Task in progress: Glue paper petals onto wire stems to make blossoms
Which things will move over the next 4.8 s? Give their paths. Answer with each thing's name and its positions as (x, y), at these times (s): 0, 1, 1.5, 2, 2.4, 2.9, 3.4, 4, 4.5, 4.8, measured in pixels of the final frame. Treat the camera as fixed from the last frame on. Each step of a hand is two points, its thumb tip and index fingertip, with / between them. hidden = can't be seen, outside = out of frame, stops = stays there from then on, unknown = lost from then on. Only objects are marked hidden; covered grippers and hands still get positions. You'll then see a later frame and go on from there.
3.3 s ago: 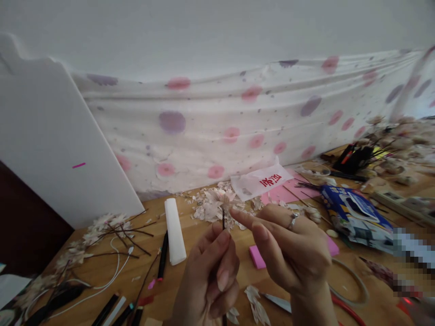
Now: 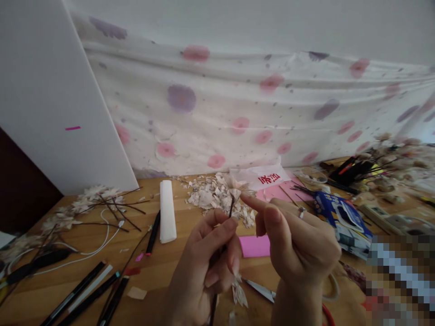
left hand: (242, 219)/(234, 228) (240, 218)/(219, 250) (239, 219)/(219, 251) (231, 216)/(214, 258) (233, 217)/(215, 257) (230, 220)/(217, 259) (232, 220)/(217, 262) (230, 221)/(217, 249) (237, 222)/(235, 242) (237, 220)/(238, 234)
right hand: (263, 205)/(242, 194) (259, 210)/(242, 194) (257, 210)/(238, 196) (252, 210)/(234, 197) (249, 211)/(232, 200) (250, 213)/(232, 198) (256, 210)/(237, 196) (260, 209)/(263, 204) (260, 197)/(256, 193) (261, 196)/(256, 196)

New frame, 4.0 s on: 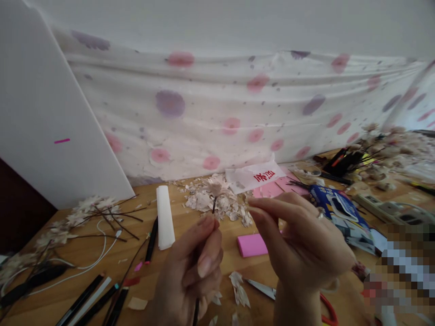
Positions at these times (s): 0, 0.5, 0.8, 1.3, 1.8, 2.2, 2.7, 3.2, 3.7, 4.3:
brown wire stem with pale blossom: (206, 250) (217, 253) (219, 254) (219, 255) (211, 252) stops
left hand: (219, 223)/(208, 252) (227, 223)/(226, 244) (228, 222)/(229, 235) (233, 219)/(228, 232) (223, 218)/(221, 230) (228, 218)/(222, 232) (229, 218)/(220, 236) (230, 216)/(222, 237) (229, 217)/(223, 236) (223, 219)/(220, 234)
right hand: (248, 209)/(248, 204) (249, 197)/(242, 193) (249, 196)/(243, 197) (249, 196)/(244, 197) unknown

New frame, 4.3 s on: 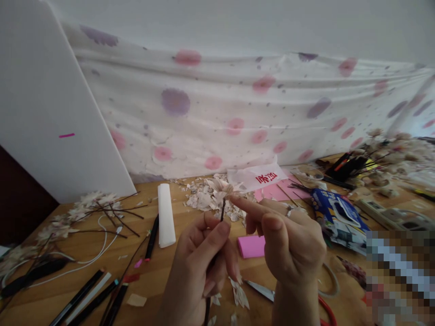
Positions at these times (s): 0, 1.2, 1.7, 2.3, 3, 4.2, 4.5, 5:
brown wire stem with pale blossom: (216, 253) (214, 249) (205, 280) (163, 322) outside outside outside outside
left hand: (228, 218)/(225, 233) (229, 217)/(224, 235) (226, 226)/(215, 245) (179, 250)/(182, 248) (189, 267)/(183, 281) (192, 269)/(186, 282) stops
right hand: (259, 215)/(231, 197) (277, 222)/(237, 204) (293, 232)/(325, 285) (281, 315)/(272, 311) (271, 311)/(265, 297) (233, 322)/outside (228, 321)/(226, 307) outside

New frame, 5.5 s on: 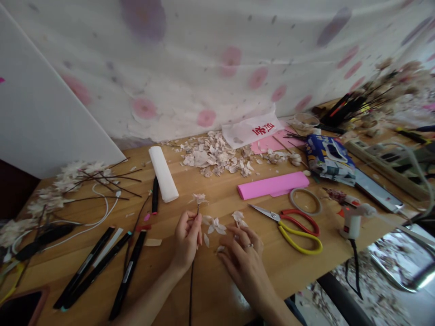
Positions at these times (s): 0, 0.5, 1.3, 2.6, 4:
brown wire stem with pale blossom: (193, 259) (193, 261) (193, 261) (193, 168) (187, 172)
small pale paper petal: (220, 249) (220, 250) (246, 230) (218, 130) (241, 119)
left hand: (203, 212)/(198, 223) (204, 213)/(198, 224) (204, 214)/(197, 224) (230, 121)/(206, 145) (187, 116)/(195, 151)
right hand: (223, 250)/(221, 242) (227, 247)/(223, 251) (253, 230)/(250, 220) (226, 134)/(230, 134) (250, 118)/(243, 121)

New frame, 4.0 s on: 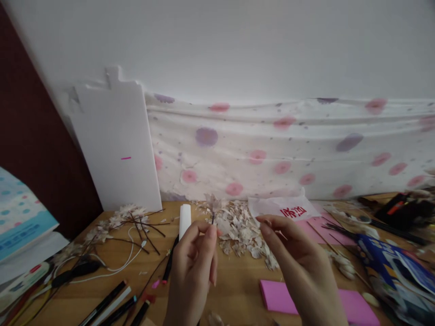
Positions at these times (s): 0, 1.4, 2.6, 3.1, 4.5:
brown wire stem with pale blossom: (207, 260) (205, 268) (205, 268) (212, 270) (230, 279)
small pale paper petal: (256, 220) (242, 235) (237, 237) (242, 232) (251, 234)
left hand: (216, 221)/(217, 238) (217, 235)/(218, 254) (215, 230)/(220, 252) (226, 235)/(219, 261) (245, 246)/(236, 271)
right hand: (261, 225)/(256, 222) (246, 239)/(245, 235) (244, 241)/(240, 238) (251, 239)/(248, 236) (261, 240)/(258, 240)

